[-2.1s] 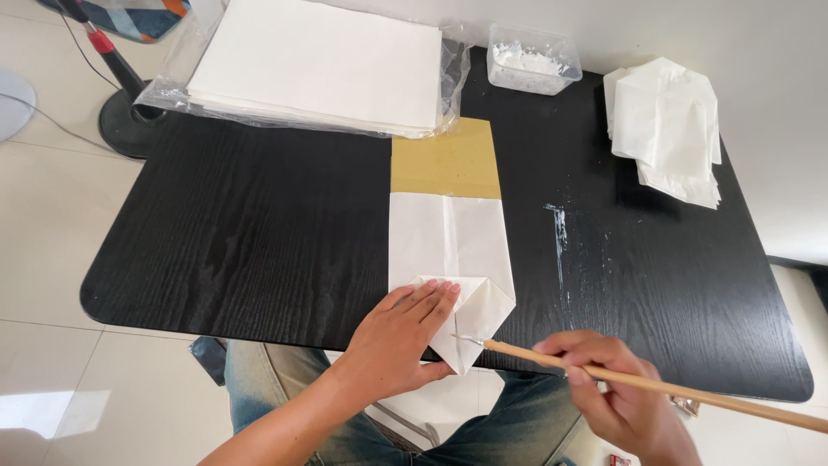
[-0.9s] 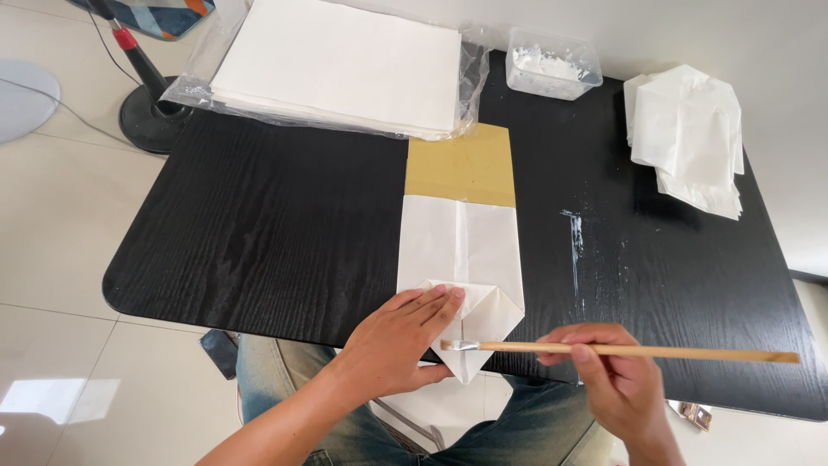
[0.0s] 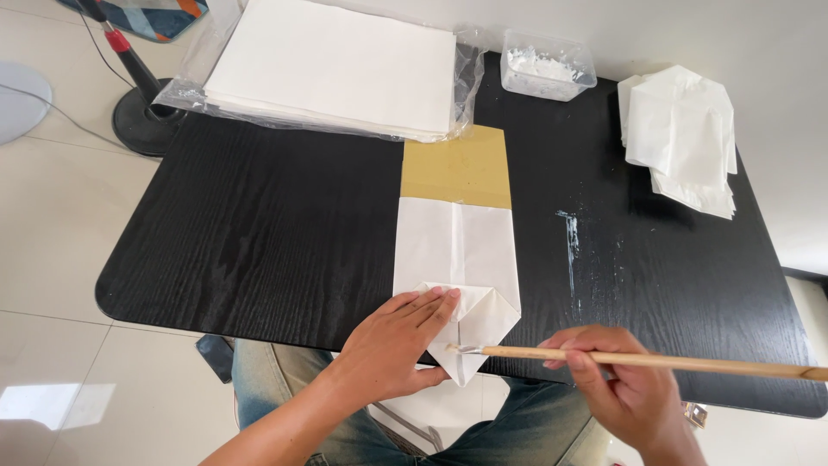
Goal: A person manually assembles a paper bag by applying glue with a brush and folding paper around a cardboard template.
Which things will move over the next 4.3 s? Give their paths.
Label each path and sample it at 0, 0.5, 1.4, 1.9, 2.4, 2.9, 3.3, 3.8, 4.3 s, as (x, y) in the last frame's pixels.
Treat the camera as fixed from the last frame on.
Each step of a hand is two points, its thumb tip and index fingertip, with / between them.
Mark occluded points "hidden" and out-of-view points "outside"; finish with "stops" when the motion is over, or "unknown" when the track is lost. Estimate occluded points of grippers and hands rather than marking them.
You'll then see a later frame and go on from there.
wooden glue brush: (640, 361) (646, 375) (609, 357) (626, 382) (667, 426) (621, 442) (661, 465) (627, 423) (632, 413)
right hand: (569, 356)/(576, 351) (576, 367)/(579, 359) (548, 359)/(550, 358) (548, 372)/(556, 367) (596, 399)/(600, 397) (576, 418)/(584, 410) (562, 437)/(573, 437) (541, 399)/(554, 403) (547, 389)/(562, 398)

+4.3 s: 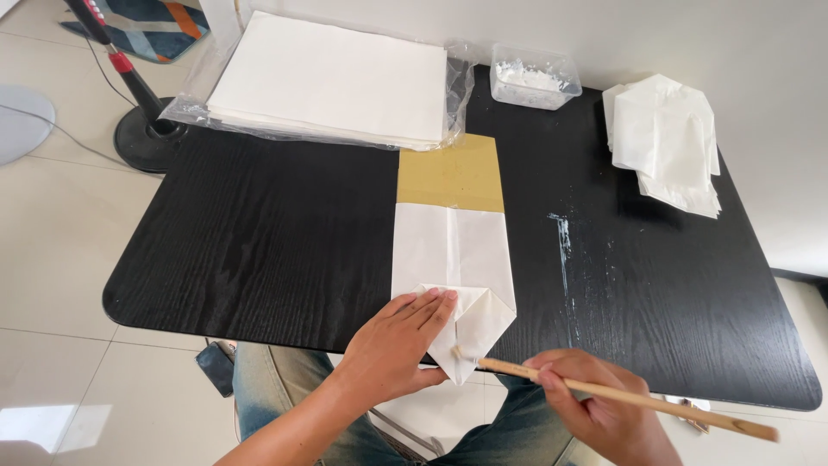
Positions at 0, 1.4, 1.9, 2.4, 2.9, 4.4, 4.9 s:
wooden glue brush: (615, 393) (578, 104) (596, 104) stops
white paper bag: (454, 277) (454, 277) (449, 278) (454, 286) (446, 300) (436, 309) (437, 308)
yellow cardboard template: (449, 185) (449, 185) (450, 183) (454, 193) (452, 203) (436, 206) (436, 206)
left hand: (453, 366)/(449, 296) (441, 328)/(442, 314) (457, 355)/(446, 280) (453, 337)/(455, 270) (438, 368)/(450, 327) (423, 426)/(424, 363) (424, 425)/(426, 363)
right hand: (541, 382)/(555, 389) (552, 115)/(577, 109) (517, 277)/(519, 241) (467, 346)/(480, 297) (457, 396)/(468, 360) (442, 251)/(432, 235) (441, 246)/(434, 231)

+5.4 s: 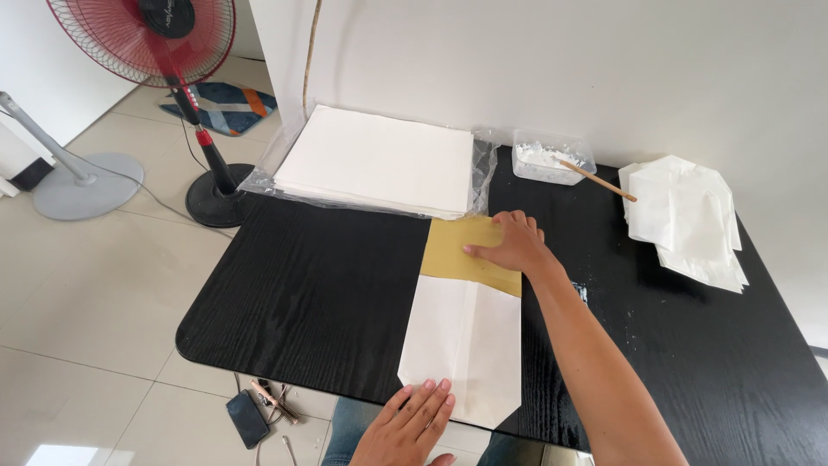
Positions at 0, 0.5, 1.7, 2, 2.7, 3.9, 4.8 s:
white paper bag: (462, 349) (460, 359) (448, 325) (458, 311) (457, 321) stops
yellow cardboard template: (471, 261) (475, 268) (449, 263) (461, 235) (472, 236) (468, 234) (463, 233)
left hand: (455, 451)/(453, 399) (422, 441)/(441, 413) (455, 410)/(445, 368) (453, 309)/(450, 283) (470, 339)/(464, 279) (463, 315)/(442, 266) (426, 260)/(412, 229)
right hand: (468, 253)/(497, 226) (470, 246)/(505, 226) (492, 307)/(482, 293) (503, 218)/(497, 208) (493, 199)/(504, 185) (486, 300)/(490, 277) (501, 272)/(510, 250)

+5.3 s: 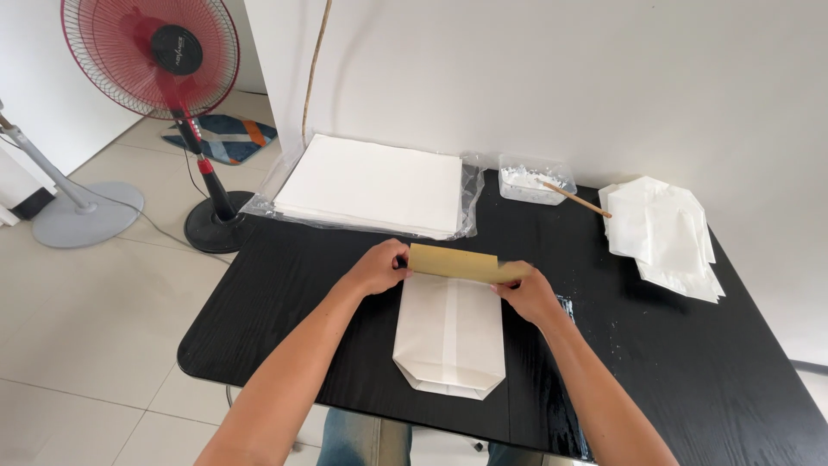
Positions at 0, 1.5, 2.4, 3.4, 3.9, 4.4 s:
white paper bag: (450, 334) (440, 401) (440, 415) (437, 438) (416, 464) outside
yellow cardboard template: (453, 264) (441, 333) (440, 343) (440, 343) (441, 340) (454, 338)
left hand: (409, 274)/(407, 268) (429, 432)/(455, 463) (438, 433)/(439, 443) outside/(421, 451) unknown
right hand: (497, 290)/(499, 279) (428, 263)/(453, 272) (438, 262)/(457, 284) (436, 261)/(457, 284) (439, 256)/(459, 276) (449, 459)/(425, 372)

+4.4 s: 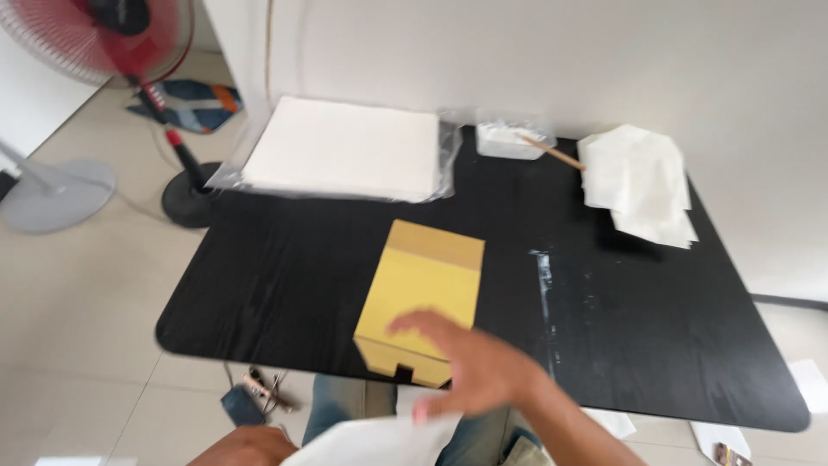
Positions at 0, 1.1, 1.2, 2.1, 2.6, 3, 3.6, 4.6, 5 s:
white paper bag: (375, 445) (614, 172) (617, 166) (625, 165) stops
yellow cardboard template: (422, 298) (410, 303) (414, 305) (440, 316) (438, 304) (444, 291) (448, 269) stops
left hand: outside/(303, 465) (386, 322)/(391, 309) (378, 322)/(392, 306) (356, 297)/(358, 277) (416, 315)/(404, 272) (425, 289)/(411, 250) (392, 196)/(383, 172) (383, 199)/(379, 178) (378, 189)/(376, 172)
right hand: (416, 413)/(395, 332) (647, 165)/(674, 164) (651, 165)/(683, 160) (508, 335)/(519, 307) (447, 315)/(482, 290) (447, 289)/(485, 261) (435, 197)/(457, 188) (434, 170)/(437, 179) (427, 153)/(429, 169)

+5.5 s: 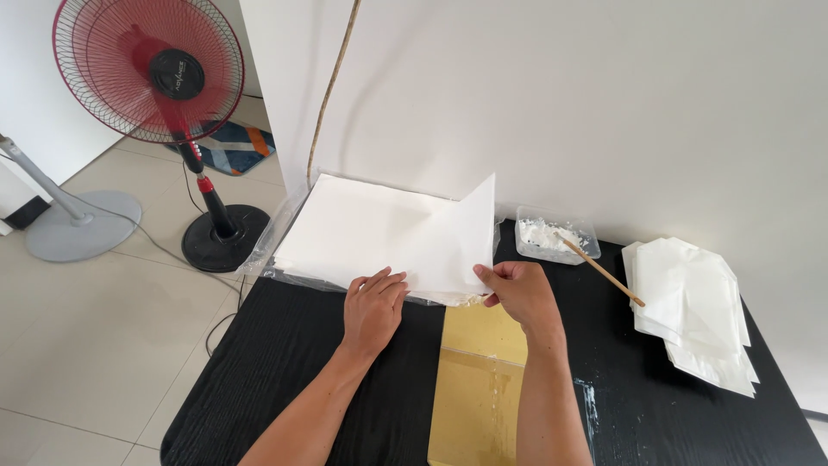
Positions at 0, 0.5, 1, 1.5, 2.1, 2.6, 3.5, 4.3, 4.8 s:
yellow cardboard template: (480, 382) (480, 382) (480, 382) (480, 382) (480, 382) (496, 365) (480, 380) (480, 390) (473, 393)
white paper sheet: (388, 234) (381, 238) (385, 238) (400, 226) (338, 351) (318, 387) (383, 453) outside outside
left hand: (408, 287)/(407, 286) (405, 299)/(395, 291) (415, 295)/(403, 308) (418, 287)/(410, 278) (368, 445)/outside (341, 438)/(324, 386) (387, 453)/(378, 419) (397, 453)/(389, 412) (401, 455)/(396, 412)
right hand: (481, 276)/(483, 287) (480, 281)/(480, 283) (481, 264)/(483, 268) (484, 256)/(498, 240) (537, 319)/(540, 286) outside/(515, 464) outside outside outside

